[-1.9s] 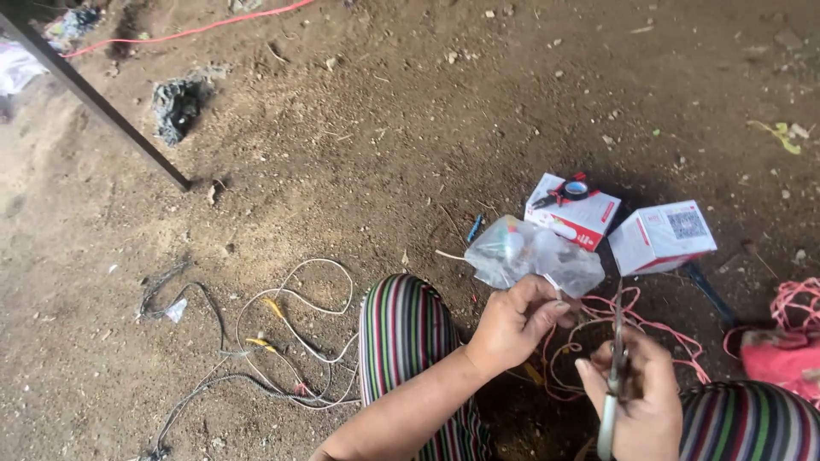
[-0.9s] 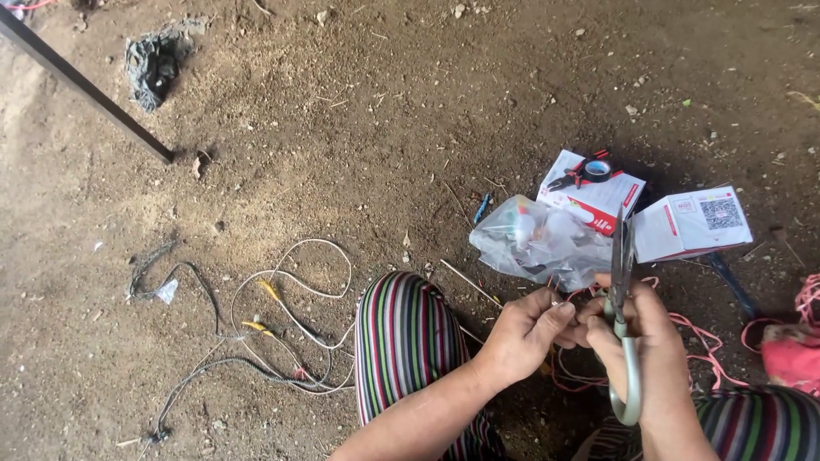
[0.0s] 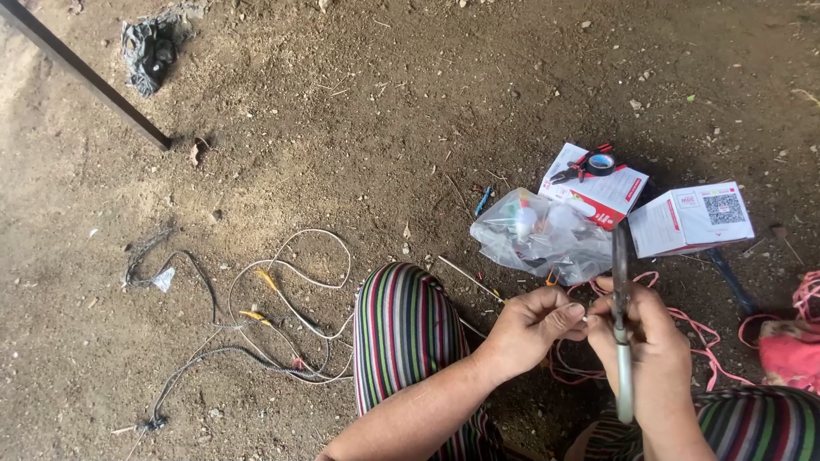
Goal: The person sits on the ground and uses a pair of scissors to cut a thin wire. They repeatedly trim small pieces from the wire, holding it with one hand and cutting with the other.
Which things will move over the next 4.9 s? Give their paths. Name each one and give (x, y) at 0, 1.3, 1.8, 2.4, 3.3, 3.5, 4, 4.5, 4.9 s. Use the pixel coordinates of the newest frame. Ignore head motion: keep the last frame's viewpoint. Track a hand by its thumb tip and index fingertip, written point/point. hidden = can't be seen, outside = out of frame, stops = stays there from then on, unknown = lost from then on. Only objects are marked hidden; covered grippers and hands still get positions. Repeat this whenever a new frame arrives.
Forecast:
large scissors with pale green handles: (621, 330) (571, 327) (571, 333) (576, 342) (621, 340) (626, 343) (663, 326) (688, 323) (688, 325)
thin grey-white wire: (583, 316) (543, 267) (536, 261) (541, 258) (546, 286) (555, 300) (601, 327) (606, 327) (596, 321)
left hand: (575, 312)/(572, 323) (524, 275)/(525, 288) (528, 278)/(527, 289) (528, 278)/(527, 285) (537, 284)/(535, 275) (555, 299)/(561, 286) (595, 347)/(590, 264) (598, 334)/(587, 329) (595, 328)/(590, 308)
right hand: (589, 332)/(605, 284) (541, 348)/(589, 295) (543, 341)/(588, 301) (552, 340)/(586, 341) (579, 346)/(600, 302) (586, 344)/(612, 297) (611, 339)/(656, 281) (632, 343)/(677, 280) (631, 343)/(678, 285)

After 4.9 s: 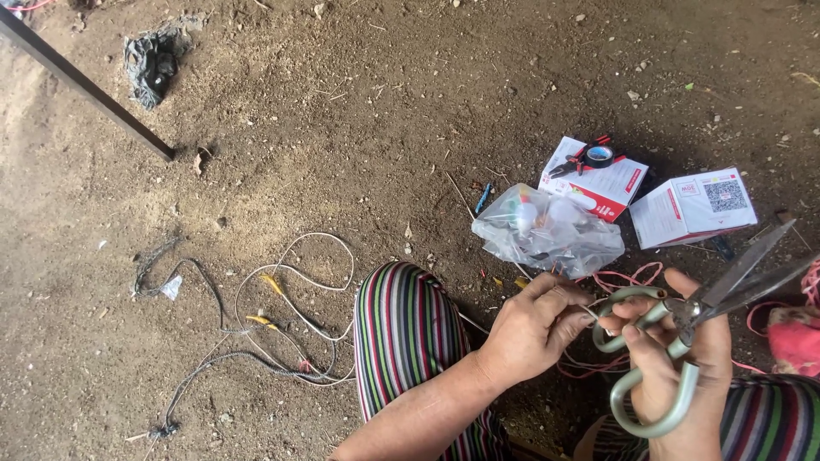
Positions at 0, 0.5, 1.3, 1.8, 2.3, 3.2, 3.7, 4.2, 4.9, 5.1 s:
large scissors with pale green handles: (685, 318) (658, 317) (668, 312) (640, 323) (601, 324) (596, 334) (601, 344) (585, 324) stops
thin grey-white wire: (592, 315) (579, 314) (595, 316) (584, 296) (556, 281) (554, 279) (561, 287) (550, 287) (543, 292) (541, 290)
left hand: (591, 322)/(586, 302) (591, 344)/(581, 299) (590, 353)/(575, 305) (577, 329)/(581, 326) (548, 308)/(550, 305) (555, 309)/(551, 315) (556, 308)/(557, 312) (547, 304)/(558, 304) (554, 302)/(562, 307) (551, 300)/(555, 307)
right hand: (629, 337)/(675, 276) (602, 340)/(631, 282) (604, 333)/(652, 273) (583, 353)/(632, 277) (554, 378)/(606, 290) (565, 358)/(601, 298) (562, 405)/(589, 293) (532, 386)/(594, 289) (544, 368)/(596, 291) (544, 367)/(598, 290)

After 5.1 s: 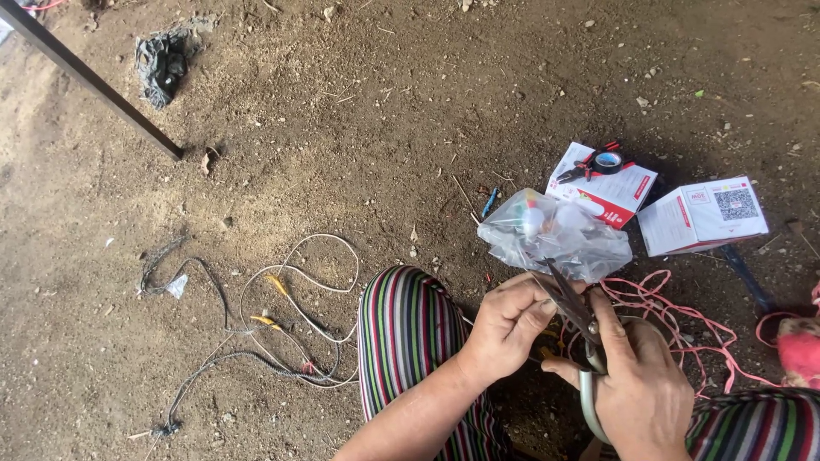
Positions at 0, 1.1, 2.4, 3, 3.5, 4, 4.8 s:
large scissors with pale green handles: (592, 333) (593, 334) (599, 344) (584, 341) (587, 332) (576, 324) (577, 339)
thin grey-white wire: (548, 295) (550, 293) (557, 301) (546, 292) (544, 281) (554, 272) (552, 274)
left hand: (558, 305)/(562, 312) (558, 304)/(568, 307) (565, 309)/(560, 300) (534, 276)/(538, 289) (528, 271)/(539, 276) (527, 278)/(526, 293) (535, 281)/(536, 292)
right hand: (549, 373)/(605, 296) (549, 376)/(599, 302) (573, 377)/(580, 341) (561, 364)/(568, 315) (537, 371)/(603, 288) (541, 361)/(603, 288) (550, 354)/(587, 301)

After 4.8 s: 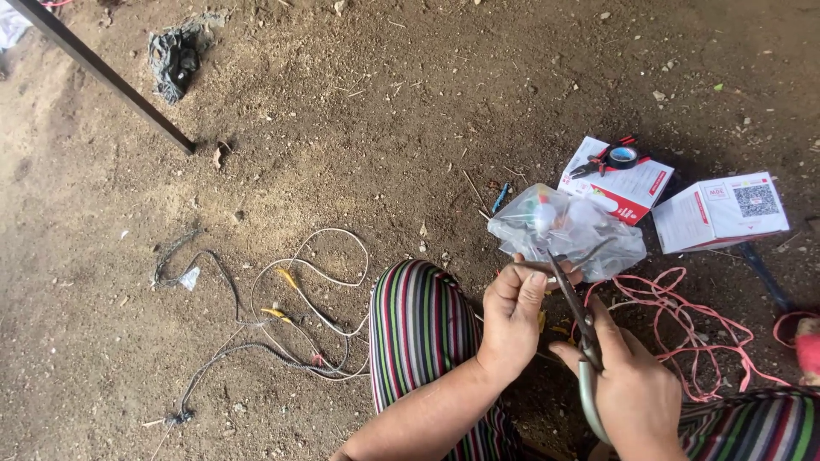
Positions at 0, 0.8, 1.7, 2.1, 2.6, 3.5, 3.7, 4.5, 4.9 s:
large scissors with pale green handles: (588, 339) (607, 330) (609, 329) (574, 334) (595, 345) (597, 344) (593, 343) (597, 344) (579, 352)
thin grey-white wire: (564, 273) (556, 282) (540, 265) (531, 260) (549, 252) (545, 267) (546, 269) (538, 276) (551, 283)
left hand: (546, 280)/(547, 291) (537, 277)/(549, 291) (516, 259)/(528, 275) (512, 270)/(523, 282) (524, 291)/(532, 293) (531, 294)/(535, 296) (532, 288)/(534, 296) (536, 280)/(536, 281) (518, 276)/(532, 271)
right hand: (560, 354)/(599, 301) (568, 377)/(615, 295) (673, 380)/(590, 302) (552, 400)/(609, 313) (584, 395)/(622, 322) (588, 379)/(618, 324) (585, 376)/(615, 329) (574, 402)/(586, 327) (559, 401)/(570, 338)

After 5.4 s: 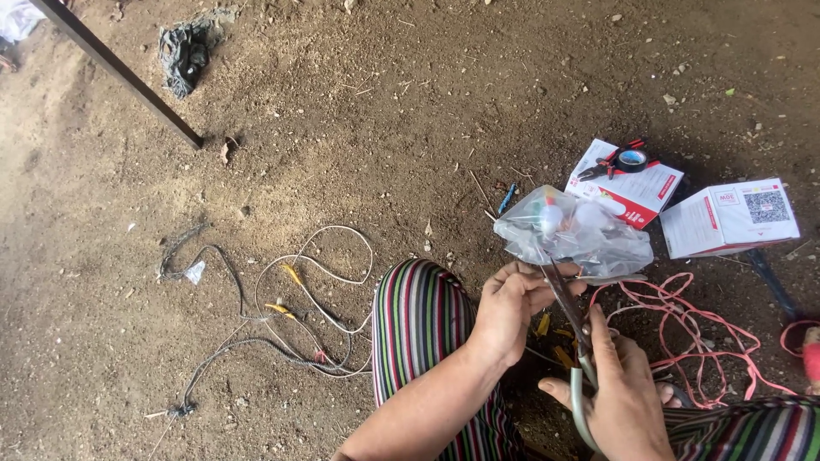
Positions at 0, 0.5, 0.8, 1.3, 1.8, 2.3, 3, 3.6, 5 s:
large scissors with pale green handles: (583, 346) (586, 330) (589, 332) (590, 336) (588, 328) (589, 331) (589, 342) (599, 345) (601, 347)
thin grey-white wire: (561, 280) (567, 281) (566, 281) (567, 282) (567, 282) (574, 285) (576, 280) (547, 266) (521, 246)
left hand: (535, 284)/(545, 274) (546, 289)/(539, 291) (553, 291)/(548, 298) (553, 291)/(552, 300) (552, 291)/(550, 296) (564, 299)/(558, 311) (558, 286)/(556, 295) (517, 257)/(541, 260) (510, 255)/(512, 245)
right hand: (544, 389)/(600, 312) (537, 385)/(614, 308) (552, 373)/(613, 306) (562, 361)/(609, 310) (570, 366)/(610, 301) (549, 360)/(619, 298) (557, 361)/(590, 329) (556, 376)/(597, 308) (593, 411)/(588, 339)

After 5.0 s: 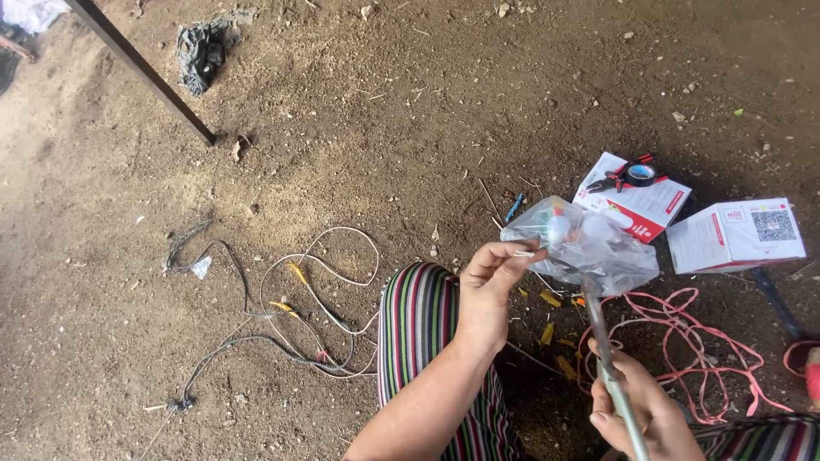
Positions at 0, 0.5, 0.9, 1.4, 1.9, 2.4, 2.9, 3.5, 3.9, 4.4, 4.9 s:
large scissors with pale green handles: (606, 359) (637, 341) (745, 333) (662, 269) (652, 283) (700, 269) (672, 316) (644, 301) (642, 304) (646, 309) (646, 314)
thin grey-white wire: (533, 254) (550, 248) (601, 228) (615, 254) (579, 276) (612, 271) (598, 235) (604, 253) (602, 265) stops
left hand: (522, 262)/(524, 252) (552, 262)/(543, 255) (603, 252)/(609, 237) (615, 282)/(634, 275) (571, 281)/(565, 290) (589, 278)/(605, 287) (579, 257)/(598, 261) (591, 272)/(606, 277) (592, 273)/(604, 278) (596, 277)/(608, 277) (597, 278)/(604, 278)
right hand: (596, 421)/(593, 349) (611, 384)/(620, 328) (682, 340)/(736, 305) (631, 285)/(625, 269) (612, 296)/(641, 256) (645, 282)/(664, 245) (605, 353)/(697, 255) (599, 366)/(664, 278) (604, 359)/(657, 279) (605, 360)/(661, 282) (617, 356)/(659, 287)

